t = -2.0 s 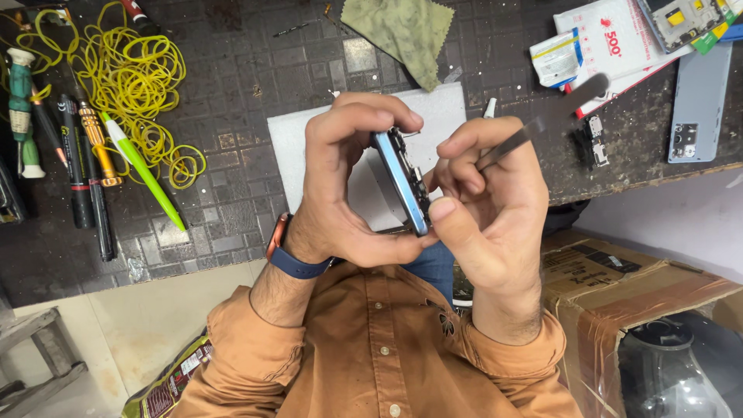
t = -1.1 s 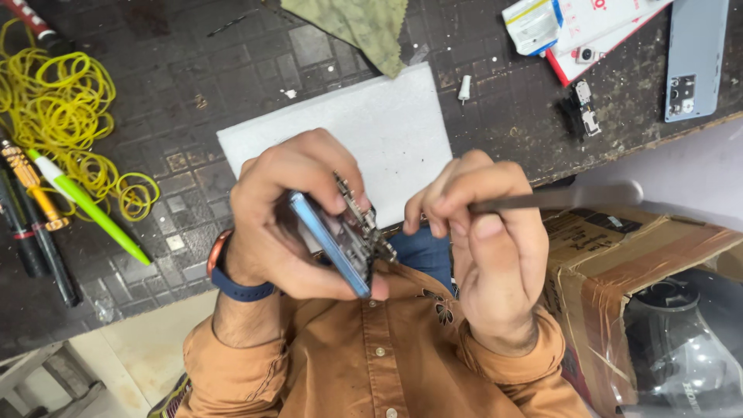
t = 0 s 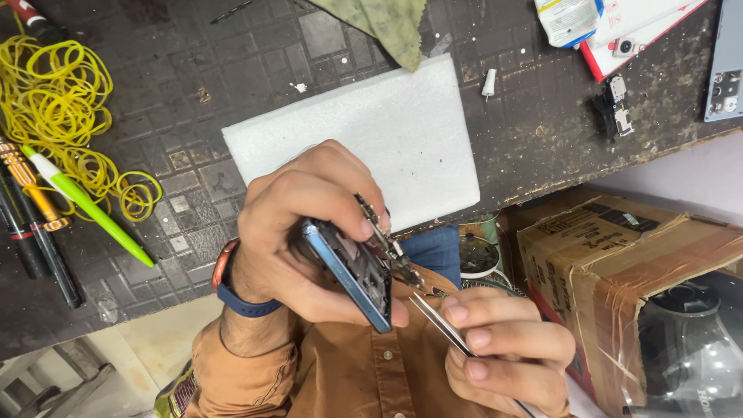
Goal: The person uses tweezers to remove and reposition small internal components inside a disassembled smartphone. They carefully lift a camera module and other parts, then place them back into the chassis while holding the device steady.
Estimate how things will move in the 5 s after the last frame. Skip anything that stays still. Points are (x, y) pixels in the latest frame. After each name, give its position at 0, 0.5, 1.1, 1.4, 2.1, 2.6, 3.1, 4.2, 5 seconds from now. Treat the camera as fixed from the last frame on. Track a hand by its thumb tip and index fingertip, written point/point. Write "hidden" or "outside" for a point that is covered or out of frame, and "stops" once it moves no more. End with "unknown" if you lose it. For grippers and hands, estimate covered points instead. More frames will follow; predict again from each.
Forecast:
opened blue smartphone: (348, 269) (353, 269) (354, 271) (354, 271) (355, 271) (353, 272) (351, 273) (349, 251) (334, 258)
metal tweezers: (470, 352) (463, 357) (453, 350) (454, 349) (449, 352) (444, 351) (440, 352) (412, 337) (487, 332)
phone motherboard: (389, 244) (398, 245) (402, 238) (402, 237) (403, 238) (400, 238) (395, 237) (316, 302) (327, 274)
left hand: (408, 318)/(358, 225) (407, 317)/(370, 226) (410, 316)/(374, 225) (413, 314)/(377, 221) (410, 316)/(377, 223) (404, 314)/(371, 221) (406, 314)/(373, 220) (299, 276)/(271, 271) (374, 336)/(294, 242)
right hand: (437, 348)/(474, 363) (423, 336)/(457, 357) (412, 321)/(437, 339) (410, 324)/(438, 337) (406, 332)/(432, 340) (403, 328)/(425, 338) (403, 330)/(426, 341) (377, 338)/(372, 270) (456, 337)/(461, 326)

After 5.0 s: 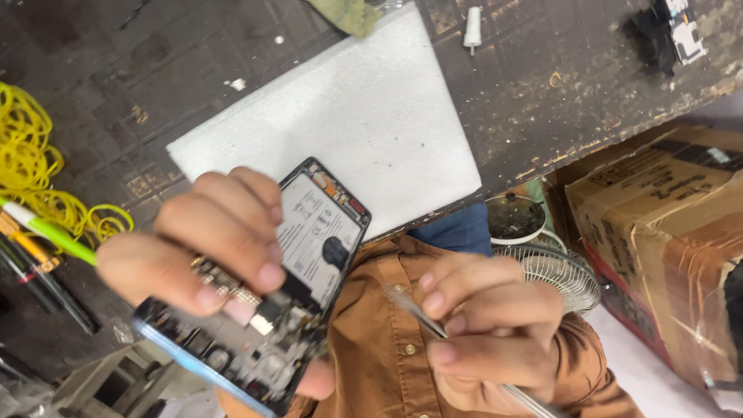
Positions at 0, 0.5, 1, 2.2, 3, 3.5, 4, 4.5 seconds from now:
opened blue smartphone: (265, 293) (269, 314) (281, 318) stops
metal tweezers: (474, 360) (441, 385) (427, 389) stops
phone motherboard: (255, 313) (320, 274) (317, 276) (316, 279) stops
left hand: (324, 377)/(203, 285) (355, 356)/(261, 258) (352, 364)/(280, 262) (356, 359)/(279, 262) stops
right hand: (435, 366)/(443, 352) (407, 367)/(460, 398) (394, 362)/(434, 380) (394, 355)/(431, 377) (391, 355)/(425, 386) (395, 352)/(426, 381) stops

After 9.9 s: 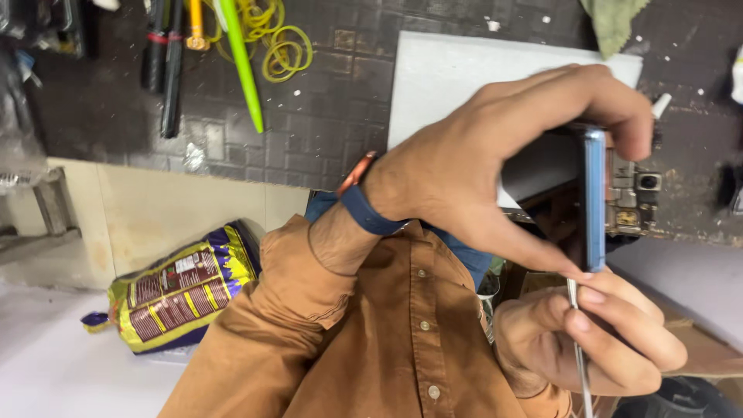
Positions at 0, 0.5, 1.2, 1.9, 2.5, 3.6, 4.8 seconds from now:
opened blue smartphone: (583, 197) (563, 195) (573, 206) (582, 207) (547, 219) (551, 231) (582, 222)
metal tweezers: (578, 346) (711, 355) (580, 246) (579, 239) (564, 236) hidden hidden
phone motherboard: (632, 188) (604, 177) (631, 183) (643, 183) (606, 190) (605, 206) (625, 198)
left hand: (556, 256)/(613, 144) (557, 263)/(588, 141) (590, 271)/(632, 153) (613, 272)/(651, 151) (602, 273)/(663, 144) (593, 272)/(671, 161) (595, 272)/(694, 150)
right hand: (567, 289)/(588, 309) (644, 316)/(643, 298) (586, 248)/(610, 243) (576, 246)/(608, 237) (579, 250)/(604, 237) (569, 267)/(593, 269) (577, 254)/(594, 243)

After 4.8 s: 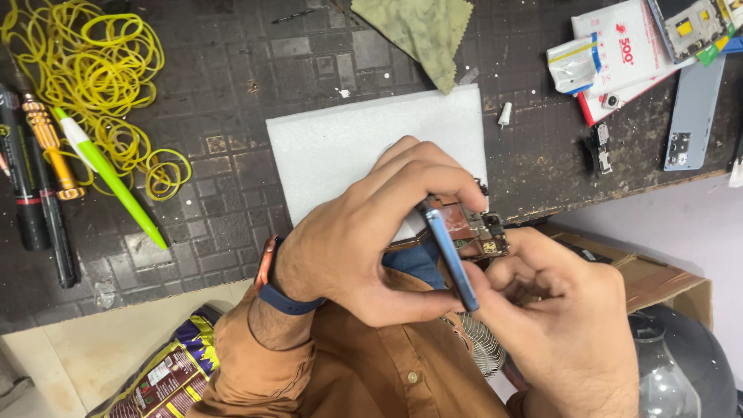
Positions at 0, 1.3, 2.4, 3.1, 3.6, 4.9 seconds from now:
opened blue smartphone: (448, 255) (492, 233) (496, 234) (493, 234) (489, 231) (477, 232)
phone motherboard: (474, 228) (534, 227) (540, 227) (536, 227) (534, 225) (519, 223)
left hand: (456, 302)/(477, 199) (508, 375)/(528, 197) (481, 365)/(535, 181) (485, 370)/(533, 182) (487, 366)/(530, 181) (469, 368)/(505, 194)
right hand: (464, 276)/(476, 263) (491, 269)/(493, 244) (493, 268)/(494, 244) (490, 269)/(492, 245) (491, 266)/(493, 246) (484, 270)/(494, 260)

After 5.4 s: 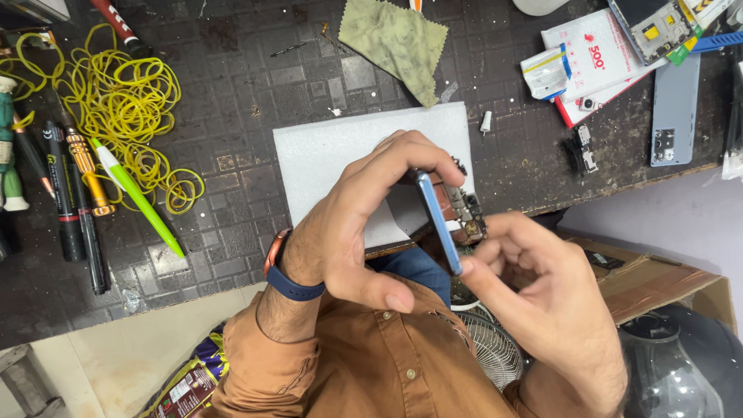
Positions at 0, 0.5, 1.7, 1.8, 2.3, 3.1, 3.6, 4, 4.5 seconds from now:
opened blue smartphone: (432, 221) (394, 242) (347, 218) (348, 218) (373, 233) (390, 267) (409, 282) (385, 279) (365, 238)
metal tweezers: hidden (481, 303) (444, 219) (444, 219) hidden hidden hidden hidden hidden
phone motherboard: (461, 207) (431, 227) (319, 216) (319, 215) (354, 229) (373, 266) (393, 284) (387, 280) (374, 233)
left hand: (408, 311)/(441, 182) (434, 310)/(412, 204) (352, 262)/(313, 171) (344, 266)/(310, 167) (381, 280)/(368, 168) (415, 338)/(397, 197) (420, 374)/(400, 219) (427, 364)/(395, 217) (415, 286)/(370, 173)
right hand: (469, 268)/(470, 243) (433, 290)/(454, 238) (391, 265)/(420, 182) (388, 273)/(411, 182) (386, 283)/(392, 207) (398, 314)/(400, 232) (349, 335)/(415, 197) (405, 307)/(421, 225) (384, 253)/(395, 205)

